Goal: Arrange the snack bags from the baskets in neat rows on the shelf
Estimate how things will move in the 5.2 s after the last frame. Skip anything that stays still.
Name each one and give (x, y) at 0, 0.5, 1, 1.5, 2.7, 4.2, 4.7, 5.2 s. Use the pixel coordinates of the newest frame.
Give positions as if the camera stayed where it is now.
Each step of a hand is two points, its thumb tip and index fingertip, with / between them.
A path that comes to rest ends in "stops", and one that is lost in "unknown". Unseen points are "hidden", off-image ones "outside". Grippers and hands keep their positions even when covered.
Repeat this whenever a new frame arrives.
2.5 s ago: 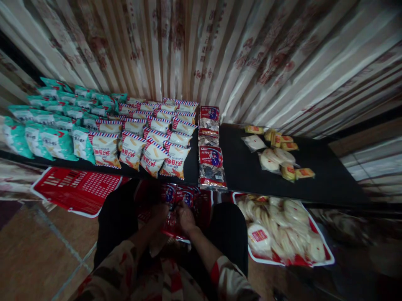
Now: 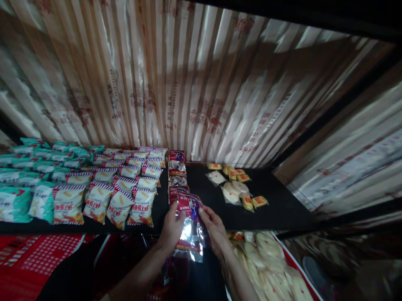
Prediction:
red and silver snack bag: (189, 224) (186, 180) (179, 170) stops
left hand: (184, 208)/(183, 201) (180, 201)/(177, 189) (178, 190)/(178, 183) (178, 191)/(176, 184) (178, 193)/(177, 186) (137, 281)/(144, 277) (145, 268)/(151, 263) (149, 268)/(148, 267)
right hand: (199, 209)/(198, 207) (189, 166)/(192, 167) (183, 165)/(184, 163) (180, 166)/(184, 160) (175, 168)/(177, 162) (155, 261)/(154, 249) (161, 245)/(157, 244) (155, 261)/(150, 262)

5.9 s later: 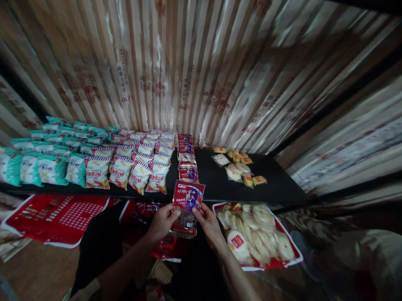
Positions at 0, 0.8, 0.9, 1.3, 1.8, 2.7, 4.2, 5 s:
red and silver snack bag: (187, 207) (197, 168) (194, 167) (190, 163) (188, 163) stops
red and silver snack bag: hidden hidden hidden hidden hidden hidden (157, 223) (184, 209)
left hand: (180, 212)/(181, 211) (191, 184)/(188, 173) (190, 181)/(187, 172) (186, 179)/(184, 172) (185, 180)/(183, 173) (184, 181)/(183, 174) (153, 214)/(155, 210) (176, 215)/(171, 220)

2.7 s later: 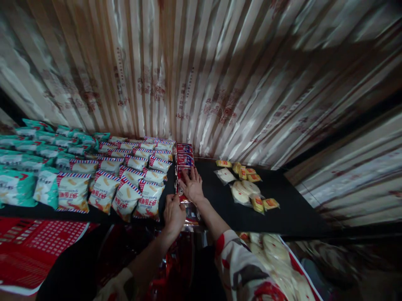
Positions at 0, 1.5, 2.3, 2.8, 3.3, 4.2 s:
red and silver snack bag: hidden (143, 251) (177, 255) (201, 214) (190, 199) (188, 197)
left hand: (180, 206)/(179, 195) (140, 244)/(143, 237) (166, 264)/(160, 269) (191, 217)/(194, 215) (184, 204)/(184, 197) (186, 213)/(181, 197)
right hand: (180, 181)/(183, 171) (148, 246)/(146, 247) (193, 251)/(189, 249) (211, 217)/(211, 207) (199, 198)/(201, 190) (191, 199)/(193, 189)

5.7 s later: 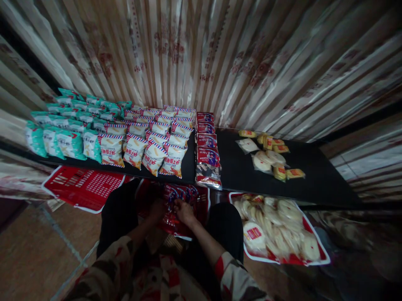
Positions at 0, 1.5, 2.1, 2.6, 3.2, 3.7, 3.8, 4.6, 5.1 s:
red and silver snack bag: (171, 205) (171, 211) (200, 215) (220, 195) (252, 212) (237, 189) (234, 180) (216, 129) (209, 123)
left hand: (163, 206)/(165, 204) (162, 201)/(163, 203) (182, 201)/(183, 199) (197, 186)/(193, 178) (240, 214)/(242, 211) (225, 190)/(222, 177) (221, 188)/(218, 174) (218, 153)/(219, 141) (218, 142)/(214, 134)
right hand: (177, 207)/(174, 202) (182, 211)/(182, 211) (222, 201)/(219, 198) (242, 204)/(238, 201) (263, 223)/(261, 218) (248, 189)/(248, 191) (245, 181)/(245, 183) (221, 125)/(222, 129) (217, 122)/(217, 122)

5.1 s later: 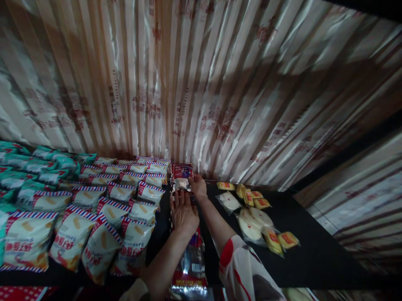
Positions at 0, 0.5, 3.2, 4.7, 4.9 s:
red and silver snack bag: hidden hidden outside (186, 202) (184, 201)
right hand: (190, 177)/(191, 177) (186, 179)/(188, 173) outside (196, 199)/(199, 186) (195, 197)/(195, 187)

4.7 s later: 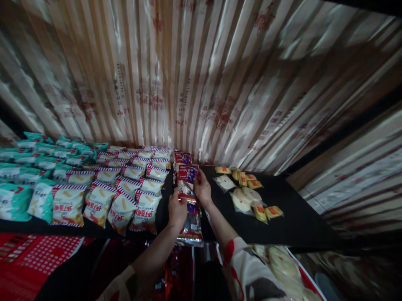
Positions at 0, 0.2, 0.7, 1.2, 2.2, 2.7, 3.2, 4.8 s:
red and silver snack bag: hidden hidden hidden hidden hidden (130, 282) (131, 282) (138, 296)
left hand: (182, 198)/(178, 187) (182, 197)/(177, 188) (182, 197)/(177, 188) (183, 198)/(179, 190) (147, 272)/(155, 270) (125, 269)/(132, 263) (127, 274)/(129, 275) (125, 287)/(133, 280)
right hand: (196, 179)/(199, 169) (195, 178)/(195, 170) (191, 178)/(191, 170) (179, 178)/(182, 169) (158, 265)/(149, 252) unknown

